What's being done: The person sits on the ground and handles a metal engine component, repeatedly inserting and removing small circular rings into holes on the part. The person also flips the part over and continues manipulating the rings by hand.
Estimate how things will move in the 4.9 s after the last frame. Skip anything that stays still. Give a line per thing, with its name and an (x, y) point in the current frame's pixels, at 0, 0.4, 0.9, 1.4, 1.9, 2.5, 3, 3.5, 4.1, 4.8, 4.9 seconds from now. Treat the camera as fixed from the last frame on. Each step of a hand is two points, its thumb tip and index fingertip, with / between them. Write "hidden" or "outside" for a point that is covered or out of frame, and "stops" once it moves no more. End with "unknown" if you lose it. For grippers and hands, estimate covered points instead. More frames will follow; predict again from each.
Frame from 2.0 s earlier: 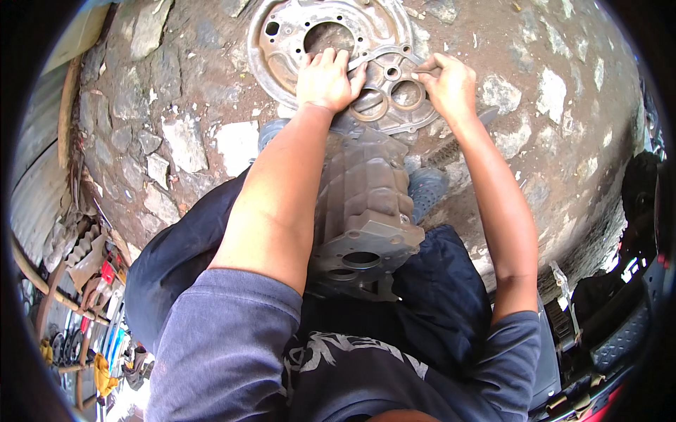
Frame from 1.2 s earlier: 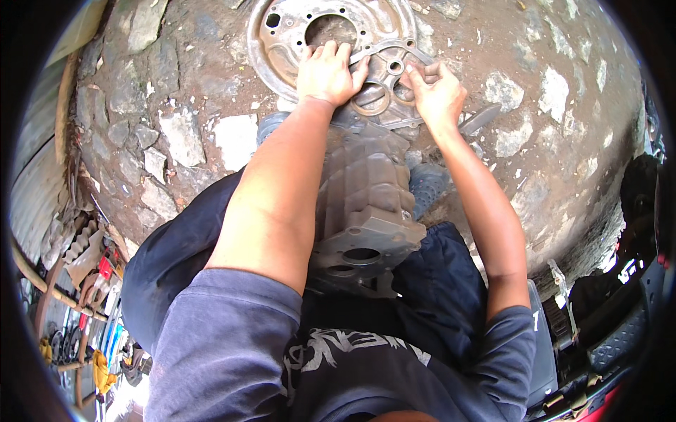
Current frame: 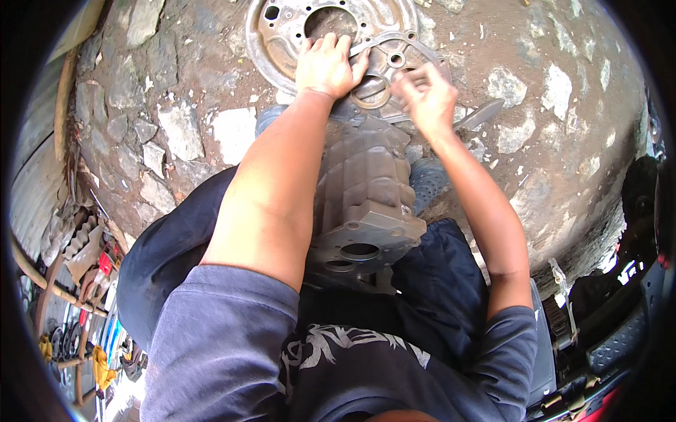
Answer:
small reddish-brown piece of sandpaper: (402, 84) (432, 82) (542, 200) hidden hidden hidden hidden hidden hidden (525, 366) (516, 370)
left hand: (365, 54)/(345, 46) (370, 54)/(346, 46) (362, 49)/(341, 27) unknown
right hand: (399, 76)/(406, 80) (436, 79)/(437, 77) (549, 227)/(562, 167) unknown

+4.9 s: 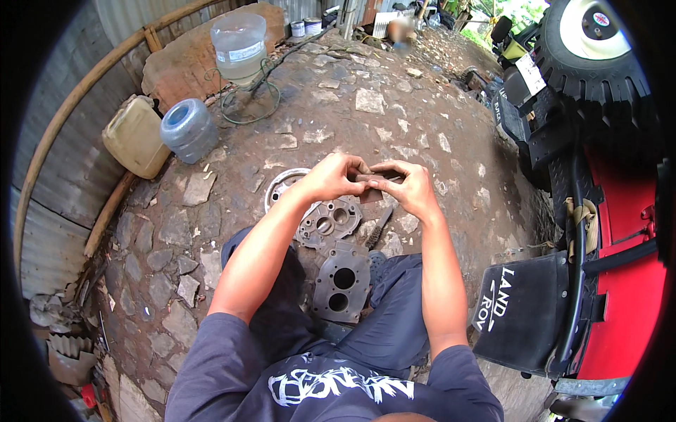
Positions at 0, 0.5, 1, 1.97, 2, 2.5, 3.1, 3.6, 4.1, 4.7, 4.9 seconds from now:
small reddish-brown piece of sandpaper: (370, 186) (363, 181) (356, 163) (359, 164) (359, 164) (356, 156) (362, 146) (352, 138) hidden hidden hidden
left hand: (367, 188)/(365, 182) (359, 182)/(367, 175) (353, 156)/(356, 148) (354, 169)/(356, 158) (352, 170)/(354, 158) (353, 162)/(351, 146) (352, 155)/(353, 141) (354, 137)/(359, 143) (327, 187)/(318, 191) (328, 223)/(323, 223) (337, 224)/(332, 222)
right hand: (372, 185)/(375, 171) (373, 181)/(373, 167) (365, 161)/(370, 155) (365, 169)/(363, 160) (364, 170)/(363, 160) (361, 164)/(365, 150) (367, 156)/(371, 145) (360, 147)/(363, 141) (374, 180)/(378, 176) (351, 199)/(356, 198) (364, 199)/(366, 202)

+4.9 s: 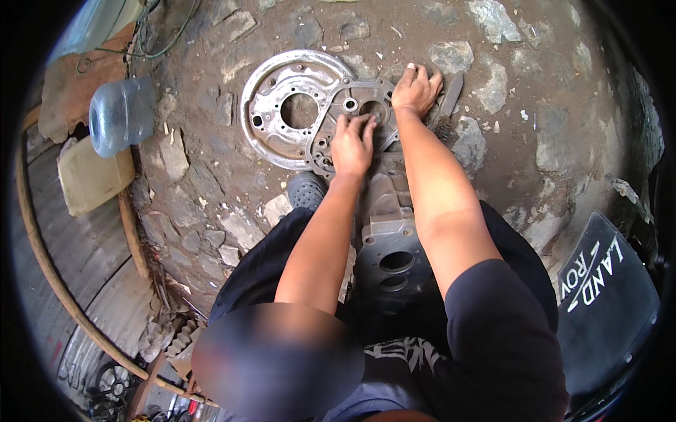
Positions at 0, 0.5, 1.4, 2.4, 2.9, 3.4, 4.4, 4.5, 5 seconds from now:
left hand: (371, 124)/(364, 120) (380, 123)/(374, 120) (378, 118)/(372, 119) (378, 127)/(376, 124) (380, 115)/(378, 112) (379, 122)/(378, 118) (379, 125)/(378, 121) stops

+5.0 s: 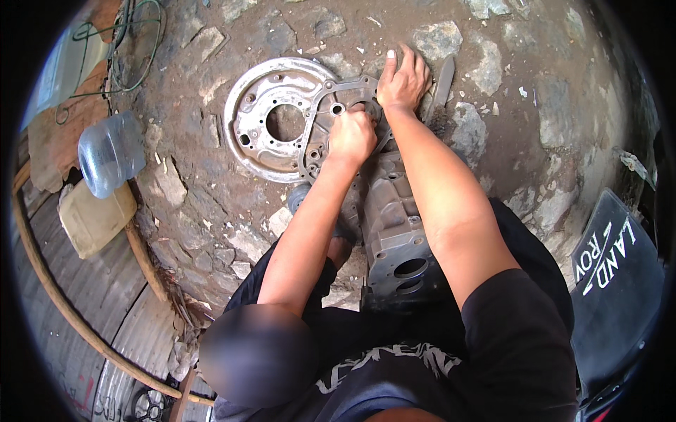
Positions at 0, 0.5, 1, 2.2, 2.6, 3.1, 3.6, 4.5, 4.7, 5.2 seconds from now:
left hand: (372, 123)/(371, 121) (374, 110)/(371, 108) (373, 110)/(372, 108) (378, 117)/(374, 115) (374, 121)/(371, 123) (372, 124)/(369, 123) (355, 122)/(353, 120) (334, 102)/(333, 98) (333, 101)/(331, 98) (334, 100)/(321, 96)
right hand: (389, 53)/(403, 44) (391, 51)/(400, 48) (392, 52)/(398, 51) (388, 55)/(394, 54) (387, 58)/(392, 57) (385, 62)/(390, 61) (387, 57)/(393, 61) (395, 54)/(400, 60) (393, 55)/(399, 60) (384, 74)/(396, 59)

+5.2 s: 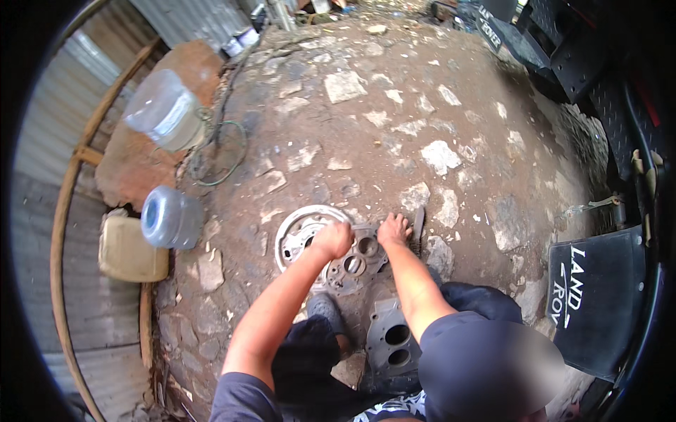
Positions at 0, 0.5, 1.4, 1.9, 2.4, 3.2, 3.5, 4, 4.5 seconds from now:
small reddish-brown piece of sandpaper: (349, 228) (360, 202) (319, 205) (333, 208) (363, 202) (366, 209) (360, 208) (368, 213) (371, 219)
left hand: (346, 234)/(338, 232) (349, 220)/(355, 209) (301, 197)/(305, 188) (333, 219)/(323, 192) (335, 220)/(329, 190) (347, 224)/(334, 196) (354, 227)/(348, 198) (354, 230)/(351, 203) (357, 230)/(354, 210)
right hand: (378, 224)/(386, 213) (352, 199)/(337, 176) (328, 207)/(329, 188) (340, 218)/(341, 196) (373, 195)/(377, 181) (372, 205)/(368, 184) (378, 212)/(372, 180) (383, 222)/(380, 198) (377, 230)/(375, 210)

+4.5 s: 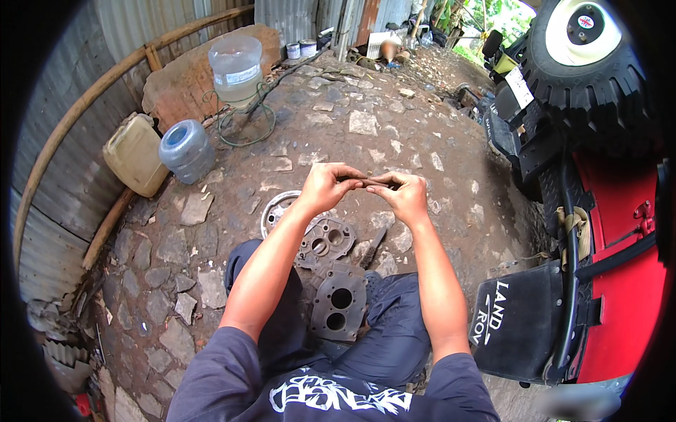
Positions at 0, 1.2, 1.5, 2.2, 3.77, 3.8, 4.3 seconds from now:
left hand: (359, 186)/(361, 176) (363, 172)/(366, 165) (364, 180)/(369, 177) (357, 175)/(360, 173) (300, 249)/(294, 251) (299, 247)/(293, 249) (290, 237)/(284, 227)
right hand: (370, 189)/(373, 179) (373, 186)/(373, 174) (372, 183)/(376, 175) (368, 179)/(368, 178) (315, 246)/(311, 239) stops

